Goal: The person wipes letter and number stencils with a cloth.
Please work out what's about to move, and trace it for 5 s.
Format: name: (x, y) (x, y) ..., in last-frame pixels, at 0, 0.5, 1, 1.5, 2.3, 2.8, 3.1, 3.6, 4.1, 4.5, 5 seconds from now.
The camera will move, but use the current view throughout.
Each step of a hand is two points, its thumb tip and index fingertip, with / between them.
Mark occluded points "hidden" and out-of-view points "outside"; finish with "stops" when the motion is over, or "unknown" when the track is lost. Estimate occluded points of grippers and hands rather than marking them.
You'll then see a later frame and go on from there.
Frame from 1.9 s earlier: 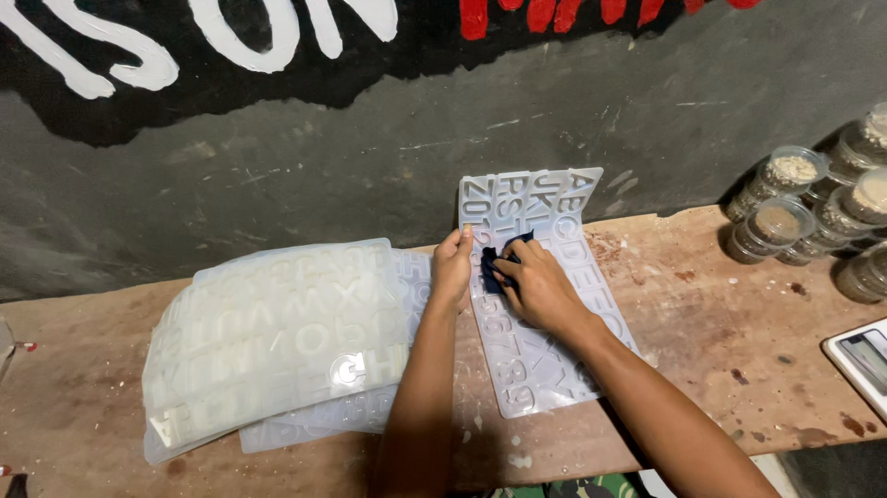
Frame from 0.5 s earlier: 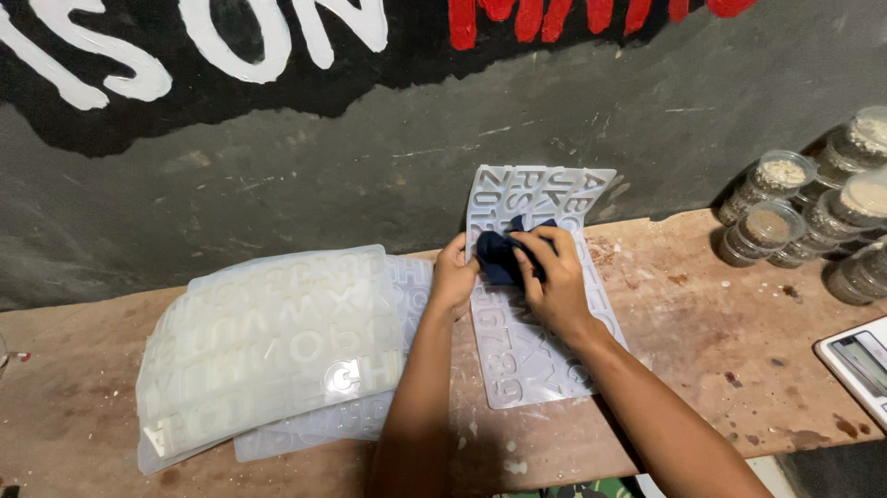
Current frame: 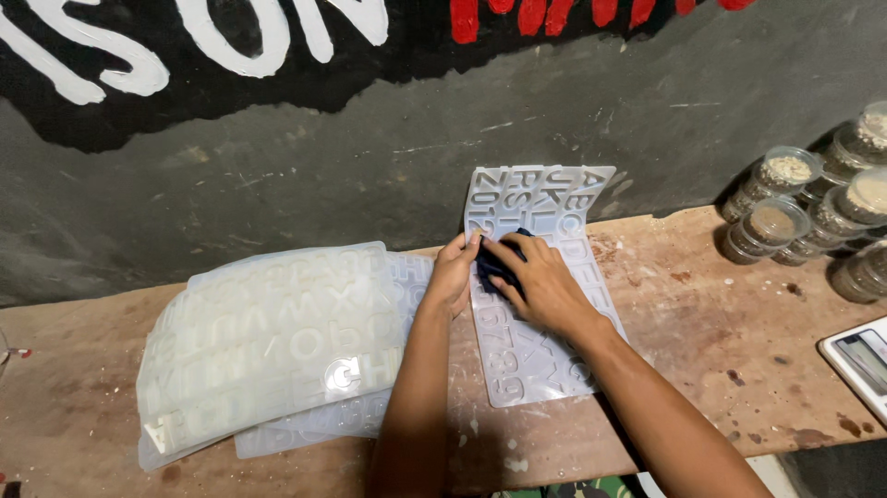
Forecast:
right hand: (494, 278)/(484, 244) (503, 295)/(482, 258) (492, 284)/(481, 258) (488, 300)/(485, 272) (500, 292)/(497, 276) (503, 272)/(494, 248) (486, 303)/(475, 282) (489, 298)/(482, 278) (488, 302)/(486, 289) (489, 272)/(484, 255) (487, 297)/(484, 287)

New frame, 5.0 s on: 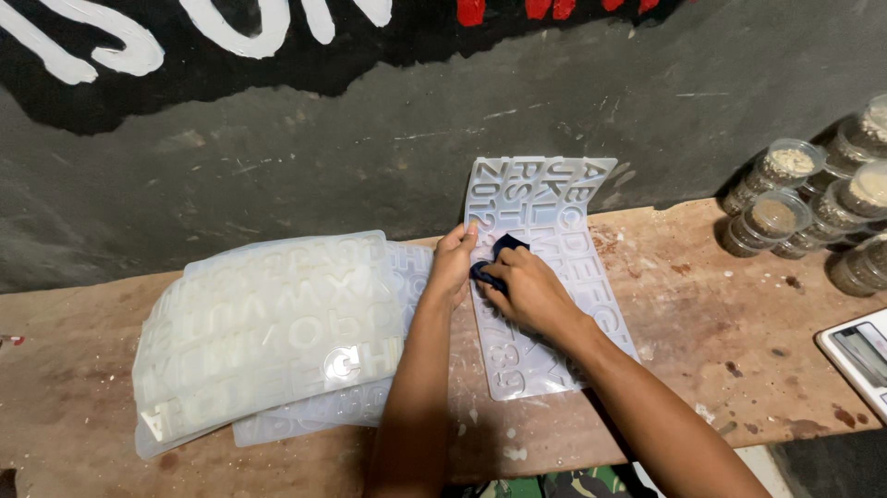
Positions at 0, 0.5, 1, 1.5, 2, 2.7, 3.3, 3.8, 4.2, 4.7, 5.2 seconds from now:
dark blue cloth: (498, 263) (504, 265) (499, 261) (507, 260) (507, 259) (507, 257) (497, 262) (506, 261) (493, 269) (505, 266) (559, 233)
right hand: (488, 289)/(485, 278) (486, 279)/(496, 276) (487, 278)/(482, 263) (493, 274)/(502, 270) (494, 269)/(494, 260) (499, 269)/(493, 249) (485, 295)/(485, 286) (493, 282)/(497, 274) (487, 287)/(480, 272) (495, 288)/(501, 281) (572, 219)/(570, 211)

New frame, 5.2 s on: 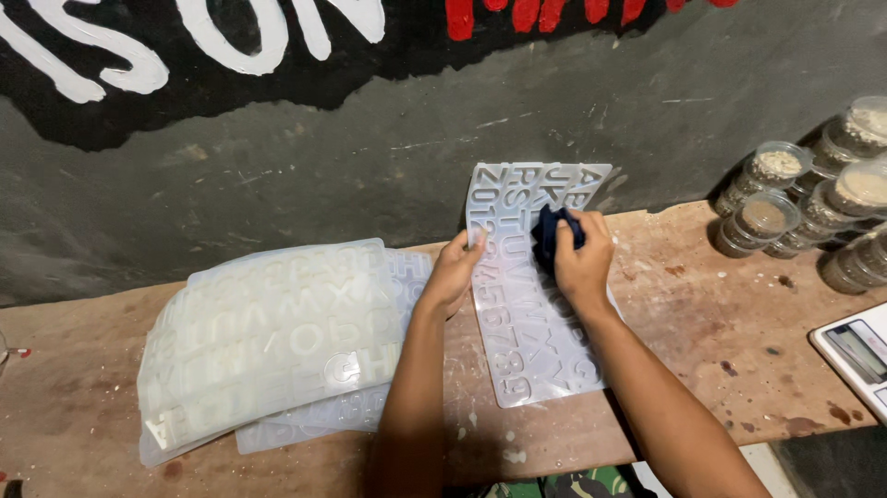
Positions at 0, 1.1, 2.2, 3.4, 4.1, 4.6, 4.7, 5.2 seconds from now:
dark blue cloth: (553, 237) (500, 284) (504, 287) (508, 287) stops
left hand: (479, 239)/(485, 229) (492, 250)/(497, 237) stops
right hand: (566, 223)/(564, 214) (491, 314)/(488, 291) (496, 313)/(493, 302) (492, 310)/(499, 300) (498, 304)/(494, 289) (501, 299)/(508, 289) (501, 297)/(510, 287) (505, 303)/(509, 294)

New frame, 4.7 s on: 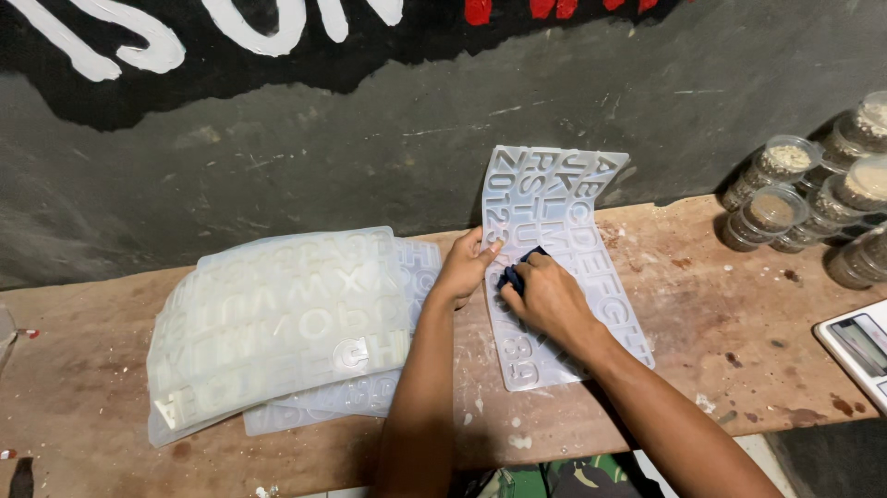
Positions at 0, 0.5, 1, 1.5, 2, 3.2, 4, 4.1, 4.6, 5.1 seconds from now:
translucent letter and number stencil: (553, 267) (554, 268) (551, 268) (552, 268) (553, 270) (550, 269) (549, 268) (548, 269) (552, 261) (546, 250)
dark blue cloth: (518, 274) (520, 277) (521, 277) (518, 277) (523, 277) (515, 275) (526, 278) (530, 268) (546, 253) (529, 263)
left hand: (501, 243)/(504, 229) (499, 243)/(502, 227) (499, 243)/(501, 226) (500, 243)/(502, 226) (503, 245)/(504, 228) (500, 242)/(502, 227) (499, 242)/(503, 228) (499, 243)/(500, 230) (512, 266)/(513, 231) (502, 250)/(497, 216)
right hand: (507, 287)/(516, 277) (512, 293)/(516, 284) (523, 276)/(519, 267) (510, 292)/(516, 283) (516, 290)/(518, 283) (513, 271)/(514, 265) (519, 302)/(516, 287) (526, 287)/(524, 268) (536, 262)/(538, 246) (523, 283)/(517, 264)

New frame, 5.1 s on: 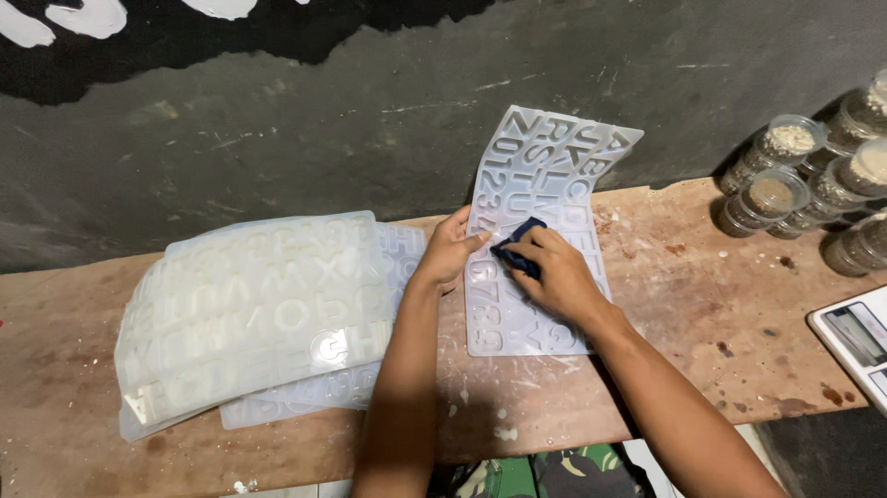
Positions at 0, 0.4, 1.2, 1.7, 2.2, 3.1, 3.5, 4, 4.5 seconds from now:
dark blue cloth: (518, 249) (518, 249) (521, 248) (521, 260) (530, 269) (530, 263) (525, 269) (529, 272) (519, 269)
left hand: (491, 235)/(486, 199) (490, 222)/(493, 213) (497, 221)/(499, 208) (501, 228)/(500, 215) stops
right hand: (511, 270)/(505, 250) (510, 266)/(502, 250) (518, 263)/(508, 245) (521, 289)/(511, 270) (519, 290)/(510, 276) (522, 281)/(512, 258) (510, 293)/(510, 282) (526, 287)/(517, 275) (506, 293)/(511, 280)

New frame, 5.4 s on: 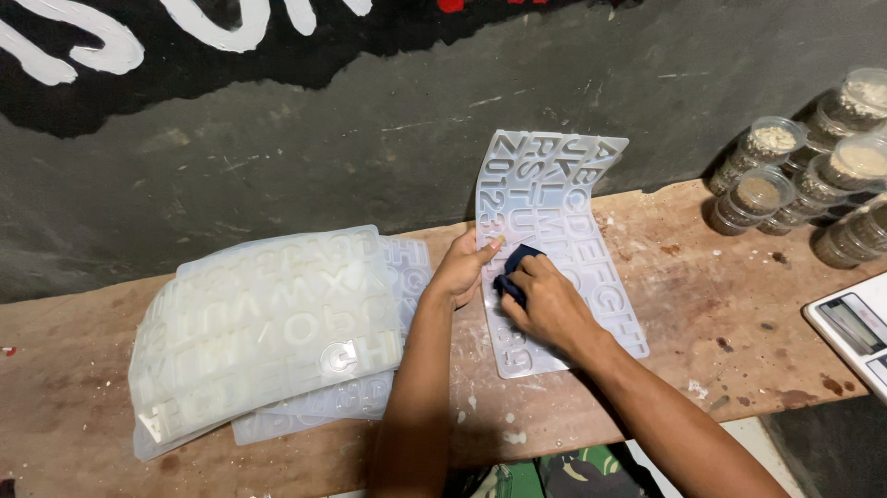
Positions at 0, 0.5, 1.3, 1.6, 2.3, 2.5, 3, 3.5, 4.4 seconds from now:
right hand: (503, 298)/(509, 289) (512, 284)/(504, 265) (494, 314)/(504, 305) (494, 298)/(509, 291) (495, 312)/(501, 304) (494, 310)/(508, 305) (523, 276)/(528, 266) (510, 306)/(516, 290) (514, 310)/(508, 280)

